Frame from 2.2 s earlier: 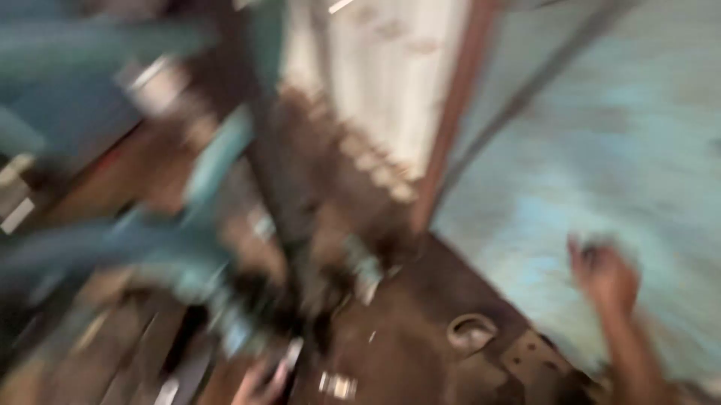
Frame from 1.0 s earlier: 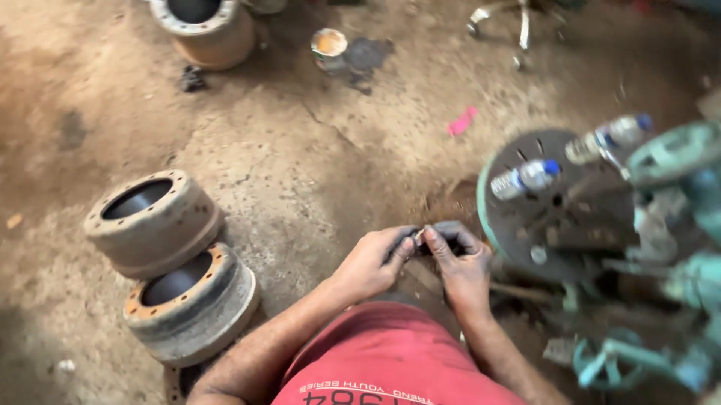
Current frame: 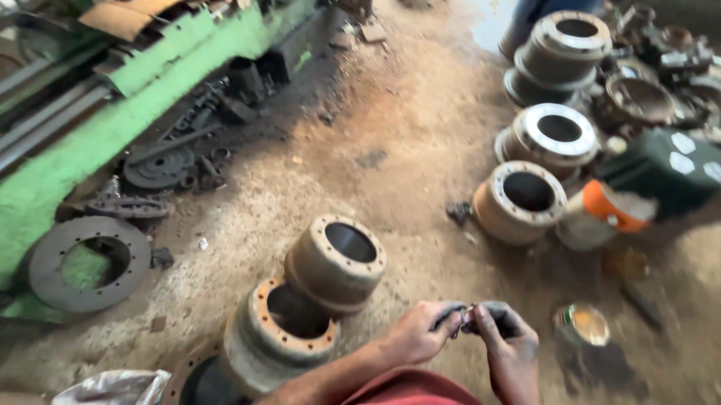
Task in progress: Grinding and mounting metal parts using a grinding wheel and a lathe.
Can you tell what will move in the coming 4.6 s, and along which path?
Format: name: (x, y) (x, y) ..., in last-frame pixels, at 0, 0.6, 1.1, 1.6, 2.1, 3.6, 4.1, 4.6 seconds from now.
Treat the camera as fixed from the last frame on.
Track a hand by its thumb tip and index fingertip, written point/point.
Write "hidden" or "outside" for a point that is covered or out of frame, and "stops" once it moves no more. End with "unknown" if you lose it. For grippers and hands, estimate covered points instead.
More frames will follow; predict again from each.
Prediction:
lathe cutting tool with dark square shank: (462, 317) (474, 163) (422, 86) (325, 63) (258, 103) outside outside outside
left hand: (461, 317)/(464, 320) (474, 160)/(477, 166) (422, 76)/(426, 82) (311, 53)/(316, 53) (240, 103)/(243, 104) outside outside outside
right hand: (480, 311)/(474, 312) (482, 154)/(476, 160) (434, 82)/(428, 88) (352, 40)/(351, 43) (257, 44)/(256, 45) unknown

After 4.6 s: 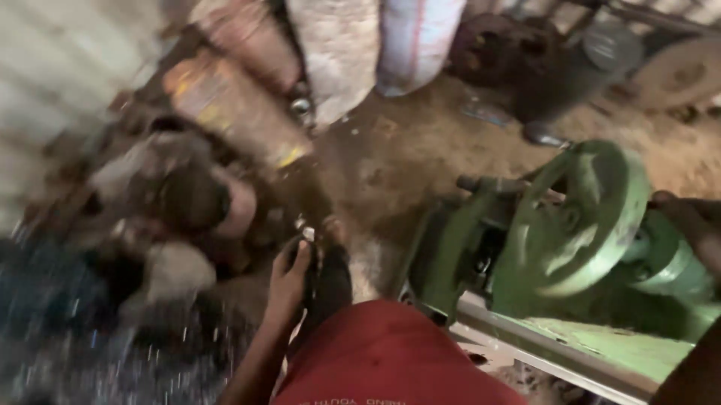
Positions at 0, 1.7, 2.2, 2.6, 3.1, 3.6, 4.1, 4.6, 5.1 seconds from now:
lathe cutting tool with dark square shank: (306, 256) (689, 4) outside outside outside outside outside outside outside
left hand: (305, 241)/(317, 244) (710, 2)/(702, 17) outside unknown

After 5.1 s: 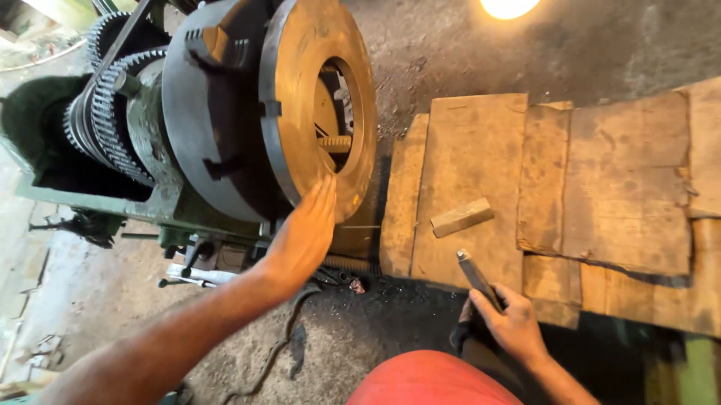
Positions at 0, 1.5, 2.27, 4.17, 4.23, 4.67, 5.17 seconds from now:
lathe cutting tool with dark square shank: (479, 282) (460, 258) (503, 252) hidden hidden hidden (576, 280)
left hand: (322, 231)/(330, 190) (293, 243)/(321, 228) (436, 248)/(445, 228) unknown
right hand: (473, 296)/(474, 303) (449, 270)/(461, 270) (499, 274)/(505, 257) outside outside outside outside

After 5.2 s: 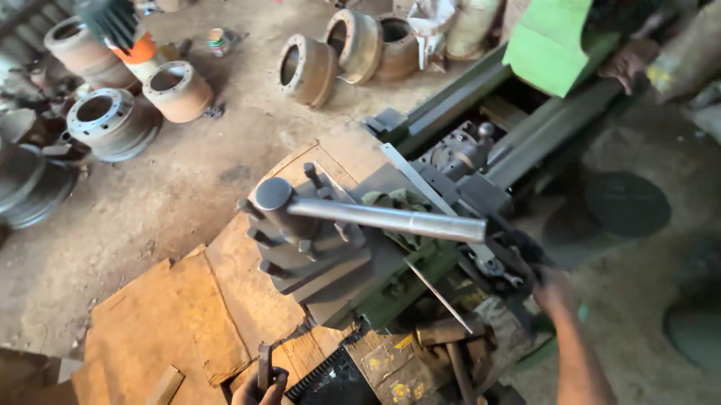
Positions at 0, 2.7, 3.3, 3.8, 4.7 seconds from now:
lathe cutting tool with dark square shank: (265, 368) (245, 396) (248, 399) (252, 402) outside
left hand: (282, 377)/(278, 375) outside/(263, 404) unknown
right hand: (533, 278)/(535, 269) (466, 270)/(472, 264) (518, 249)/(519, 243) (508, 250)/(507, 238) (473, 244)/(475, 232)

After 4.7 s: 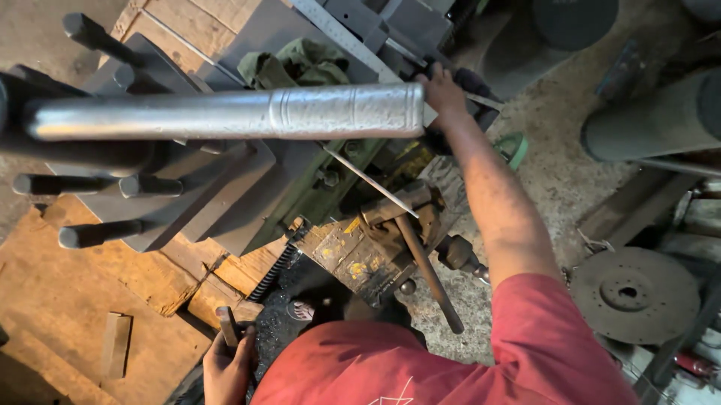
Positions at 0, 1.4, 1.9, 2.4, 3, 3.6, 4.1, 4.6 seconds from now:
lathe cutting tool with dark square shank: (230, 332) (216, 337) (205, 352) (159, 343) (95, 377) (101, 373) (118, 365) (103, 362)
flat steel packing bar: hidden (474, 89) (572, 97) (187, 339) (88, 368) (109, 352) (124, 342) (107, 331)
left hand: (250, 331)/(250, 330) (235, 336)/(236, 332) (224, 342)/(228, 339) (172, 341)/(192, 323) (109, 371)/(131, 362) (114, 357)/(147, 360) (133, 349)/(149, 357) (100, 348)/(125, 338)
right hand: (417, 98)/(418, 81) (467, 78)/(484, 65) (630, 91)/(660, 89) (233, 287)/(241, 274) (146, 344)/(155, 308) (167, 342)/(174, 320) (175, 326)/(183, 315) (159, 311)/(156, 301)

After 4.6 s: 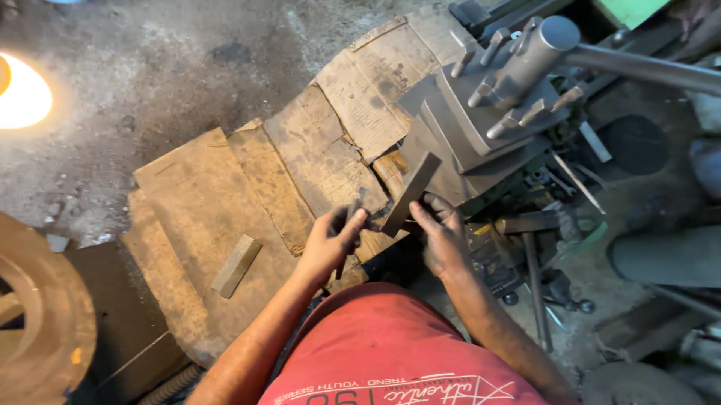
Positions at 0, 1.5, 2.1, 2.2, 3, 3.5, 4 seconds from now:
lathe cutting tool with dark square shank: (349, 231) (337, 230) (343, 231) (347, 231) (338, 237) (396, 217) (437, 212)
flat steel packing bar: (410, 194) (449, 185) (485, 175) (487, 171) (505, 152) stops
left hand: (365, 215)/(365, 221) (359, 226)/(360, 231) (338, 208)/(355, 206) (341, 207)/(359, 206) (337, 219)/(349, 217) (399, 209)/(402, 203) (439, 229)/(440, 205)
right hand: (413, 205)/(410, 198) (436, 208)/(437, 199) (483, 186)/(485, 178) (484, 181)/(487, 173) (494, 152)/(493, 160) (407, 234)/(411, 220) (450, 218)/(454, 208)

